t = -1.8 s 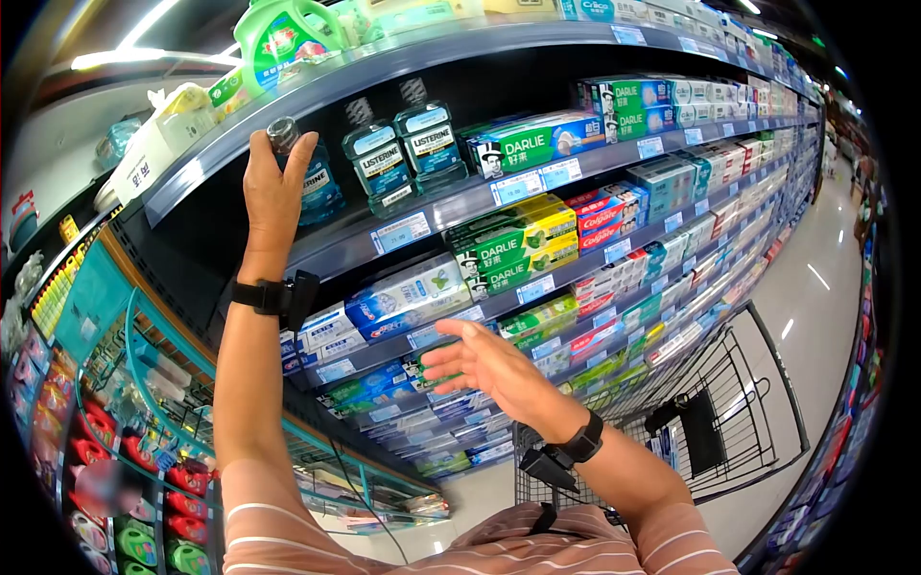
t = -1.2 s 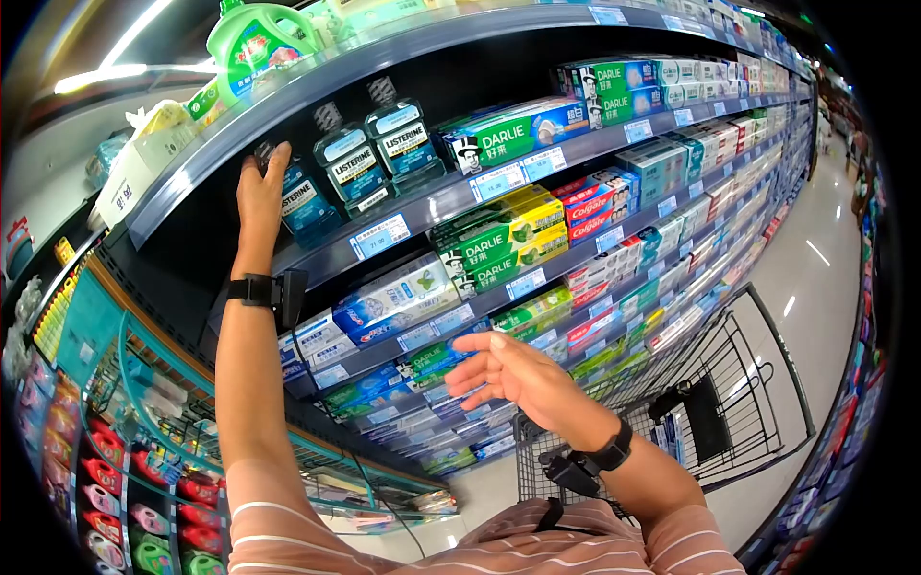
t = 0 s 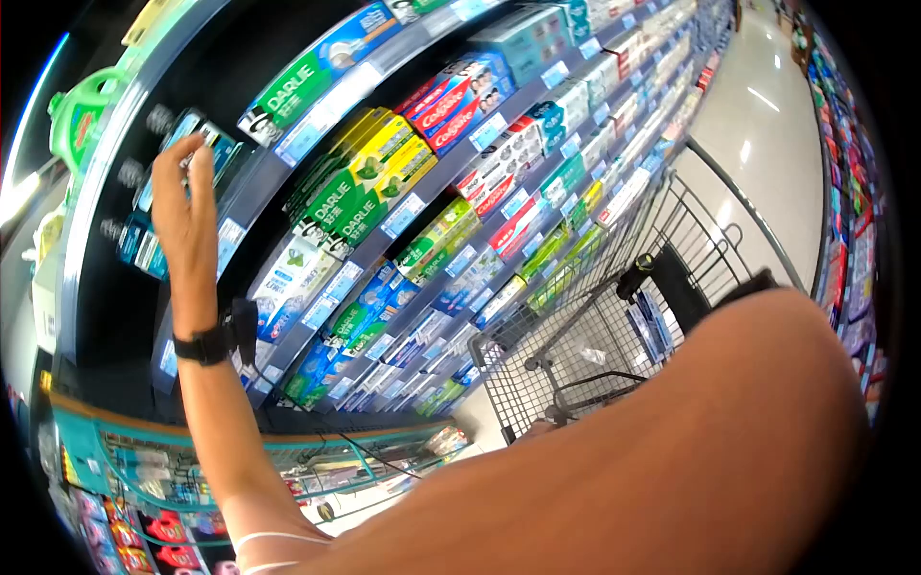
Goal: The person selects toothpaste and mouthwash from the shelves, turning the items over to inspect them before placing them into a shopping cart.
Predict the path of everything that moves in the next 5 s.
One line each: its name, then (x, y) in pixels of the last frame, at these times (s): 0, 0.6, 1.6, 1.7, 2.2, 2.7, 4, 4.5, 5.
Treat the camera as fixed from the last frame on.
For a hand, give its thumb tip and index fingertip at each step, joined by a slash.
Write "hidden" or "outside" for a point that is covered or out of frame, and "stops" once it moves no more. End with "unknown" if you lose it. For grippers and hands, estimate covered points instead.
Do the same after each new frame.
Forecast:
blue Listerine mouthwash bottle: (141, 244) (141, 244) (159, 232) (160, 228) (151, 221) (151, 218) (166, 203) (166, 205) (165, 215)
pale green Listerine mouthwash bottle: (206, 141) (206, 141) (207, 143) (205, 145) (205, 143) (197, 140) (186, 180) (182, 181) (188, 160)
pale green Listerine mouthwash bottle: (150, 190) (150, 190) (150, 190) (150, 190) (160, 207) (163, 204) (159, 202) (161, 203) (157, 188)
left hand: (204, 151)/(201, 141) (193, 161)/(185, 145) (143, 228)/(147, 219) (146, 221)/(153, 214) (159, 206)/(151, 201) (160, 204)/(156, 198) (162, 201)/(169, 196) (153, 203)/(171, 199) (157, 209)/(159, 202)
right hand: outside/(332, 567) outside (171, 156)/(204, 96) (166, 160)/(201, 98) (174, 153)/(198, 112) (161, 136)/(180, 117) (156, 199)/(167, 165) (155, 204)/(162, 192) (153, 168)/(163, 171)

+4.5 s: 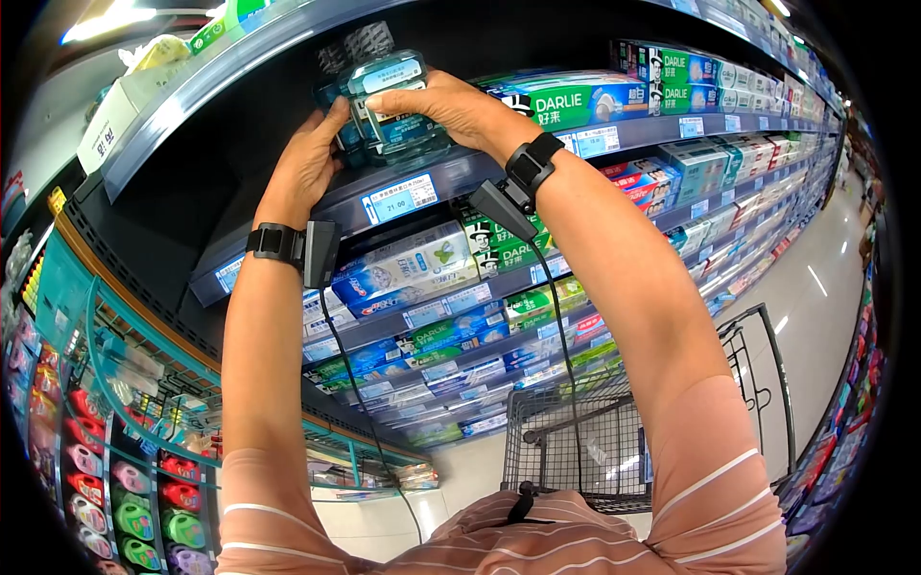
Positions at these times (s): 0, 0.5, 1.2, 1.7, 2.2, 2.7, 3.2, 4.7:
blue Listerine mouthwash bottle: (338, 112) (334, 121) (323, 129) (393, 233) (468, 247) (490, 248) (642, 369) (621, 400)
pale green Listerine mouthwash bottle: (393, 102) (411, 87) (502, 189) (661, 361) (674, 395) (671, 380) (703, 398) (662, 404)
pale green Listerine mouthwash bottle: (363, 105) (383, 87) (434, 182) (616, 343) (638, 378) (633, 367) (689, 379) (649, 424)
left hand: (340, 100)/(343, 110) (342, 109)/(336, 104) (318, 102)/(332, 112) (403, 249)/(380, 205) (464, 276)/(452, 247) (487, 278)/(471, 235) (651, 372)/(646, 350) (636, 397)/(613, 376)
right hand: (370, 101)/(368, 96) (390, 65)/(385, 76) (469, 153)/(440, 160) (649, 370)/(634, 316) (667, 404)/(658, 355) (659, 391)/(646, 357) (698, 394)/(695, 378) (665, 404)/(659, 393)

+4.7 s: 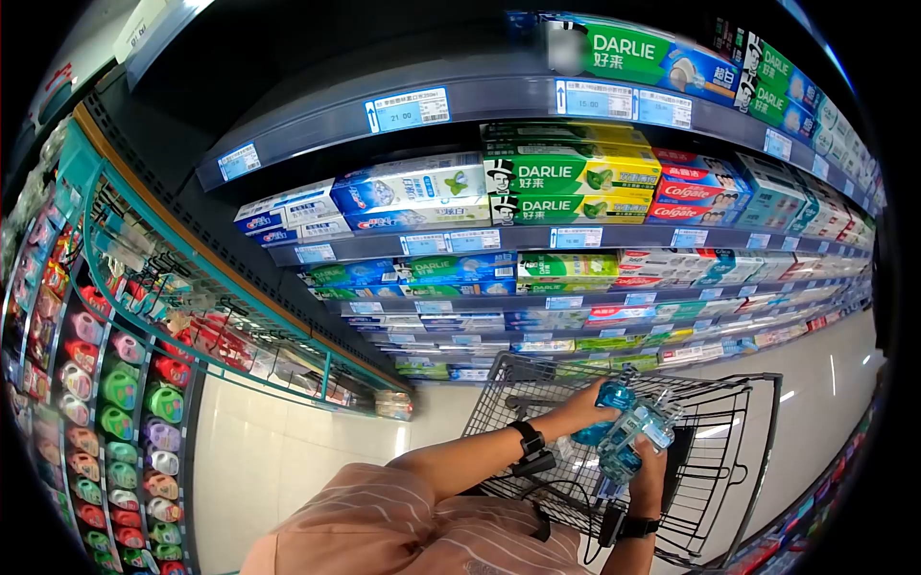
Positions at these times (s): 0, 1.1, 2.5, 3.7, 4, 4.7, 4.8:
blue Listerine mouthwash bottle: (604, 408) (619, 426) (621, 413) (629, 409) stops
pale green Listerine mouthwash bottle: (640, 434) (657, 454) (625, 443) (629, 429) (627, 429) (625, 438) (625, 438)
pale green Listerine mouthwash bottle: (619, 448) (658, 438) (630, 431) (634, 420) (633, 422) stops
left hand: (619, 413)/(606, 378) (639, 430)/(635, 412) (629, 420)/(631, 399) (629, 434)/(643, 409) (630, 436)/(644, 410) (623, 448)/(623, 422) (621, 446)/(620, 421)
right hand: (643, 436)/(643, 420) (655, 449)/(656, 444) (620, 441)/(625, 439) (618, 435)/(635, 424) (615, 439)/(632, 429) (622, 448)/(628, 448) (622, 450)/(630, 449)

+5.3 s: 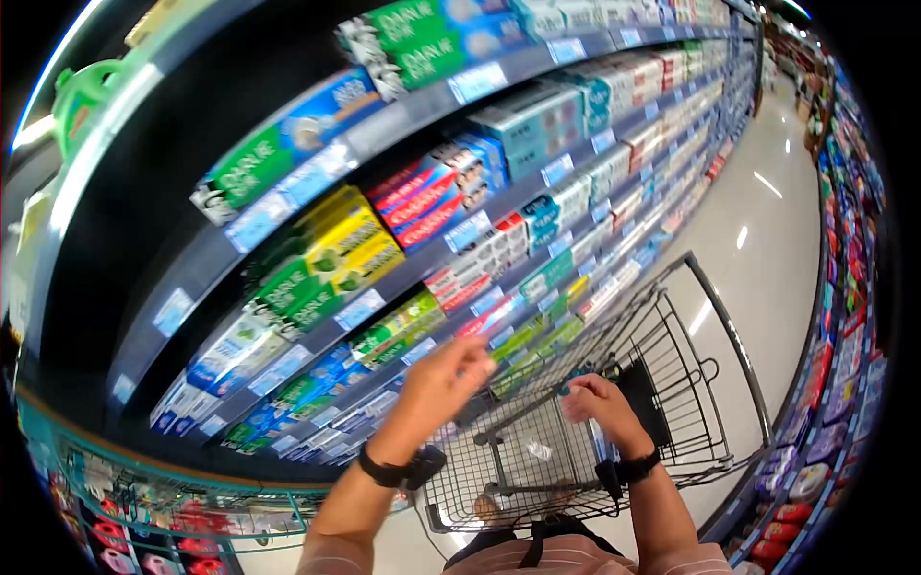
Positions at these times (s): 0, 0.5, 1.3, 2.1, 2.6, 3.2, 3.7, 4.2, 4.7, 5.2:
green and blue Darlie toothpaste box: (288, 144) (288, 144) (290, 140) (276, 146) (269, 147) (259, 152) (237, 159) (200, 189) (358, 348) (377, 371)
left hand: (490, 369)/(482, 345) (206, 188)/(190, 164) (213, 192)/(205, 179) (187, 190)/(196, 182) (178, 188)/(191, 183) (170, 193)/(181, 185) (148, 211)/(158, 198) (119, 274)/(134, 254) (236, 378)/(253, 355) (247, 400)/(273, 366)
right hand: (576, 389)/(570, 389) (555, 431)/(544, 422) (536, 436)/(525, 429) (517, 430)/(505, 424) (499, 434)/(488, 429) (502, 432)/(488, 429) (493, 426)/(483, 423) (486, 354)/(471, 334) (447, 319)/(434, 264) (467, 341)/(452, 325)

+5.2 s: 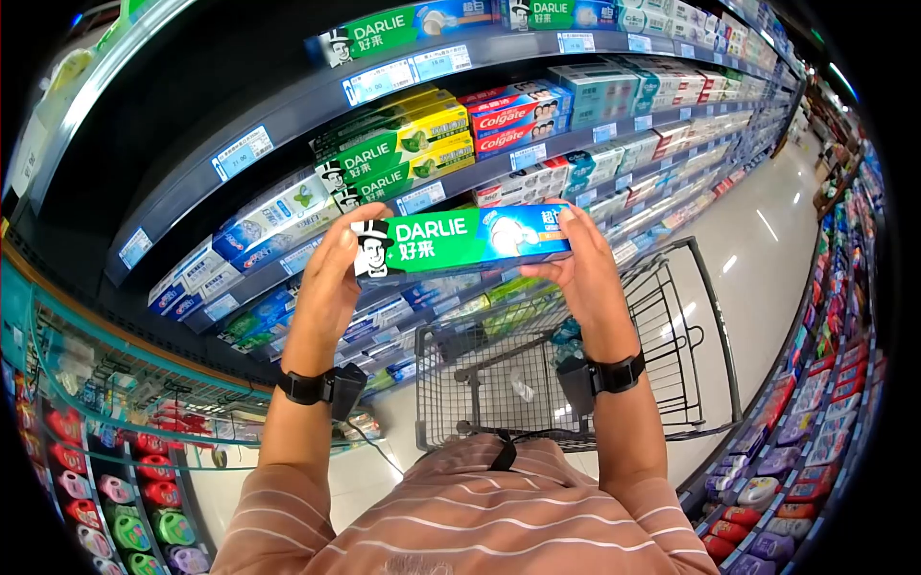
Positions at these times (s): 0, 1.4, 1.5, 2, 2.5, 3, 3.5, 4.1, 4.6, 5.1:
green and blue Darlie toothpaste box: (460, 239) (452, 260) (454, 262) (466, 254) (482, 257) (489, 262) (496, 266) (500, 266) stops
left hand: (351, 227)/(378, 205) (314, 258)/(362, 234) (316, 256)/(366, 237) (324, 250)/(363, 221) (356, 256)/(369, 221) (363, 256)/(375, 225) (356, 248)/(400, 236) (361, 247)/(406, 237) (361, 252)/(406, 243) (377, 252)/(413, 244)
right hand: (568, 211)/(546, 204) (571, 254)/(542, 233) (573, 250)/(542, 238) (580, 269)/(553, 224) (589, 275)/(568, 217) (600, 286)/(574, 217) (601, 253)/(573, 246) (604, 252)/(575, 252) (603, 251)/(575, 251) (597, 246)/(572, 241)

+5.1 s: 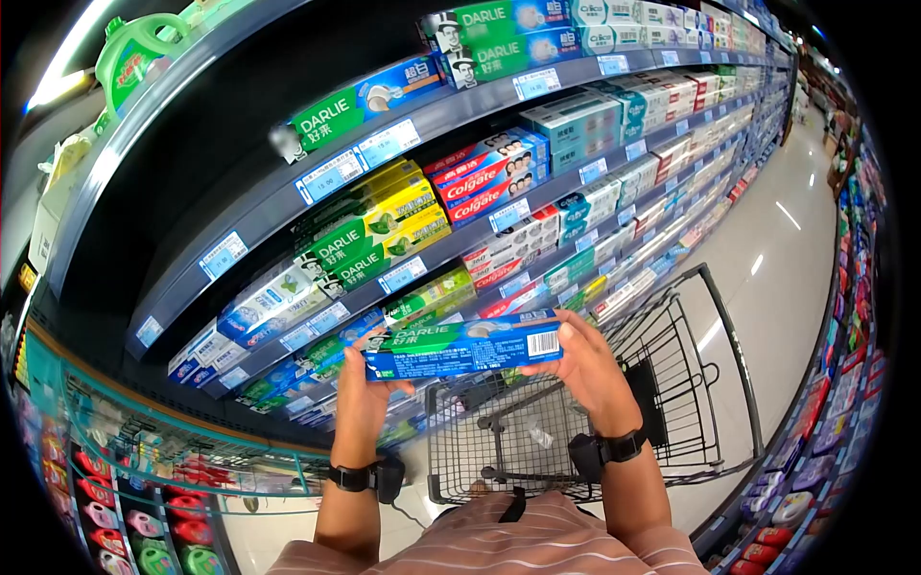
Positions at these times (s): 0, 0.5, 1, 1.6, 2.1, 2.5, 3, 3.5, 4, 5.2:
green and blue Darlie toothpaste box: (462, 346) (447, 341) (431, 344) (418, 347) (414, 346) (450, 341) (355, 162) (351, 97) (360, 106) (463, 256)
pair of green and blue Darlie toothpaste boxes: (357, 106) (357, 106) (357, 106) (357, 106) (357, 106) (357, 106) (357, 106) (352, 97) (347, 87) (454, 195)
left hand: (344, 347)/(384, 331) (340, 346)/(375, 331) (328, 349)/(363, 334) (316, 354)/(345, 334) (341, 355)/(350, 337) (391, 366)/(378, 339) (275, 214)/(260, 197) (289, 121)/(277, 113) (322, 130)/(297, 100) (394, 308)/(364, 215)
right hand: (564, 323)/(541, 317) (546, 318)/(523, 309) (528, 322)/(506, 312) (519, 327)/(498, 309) (524, 338)/(502, 277) (551, 317)/(532, 255) (606, 318)/(585, 272) (594, 326)/(574, 280) (559, 343)/(546, 298) (461, 272)/(437, 225)

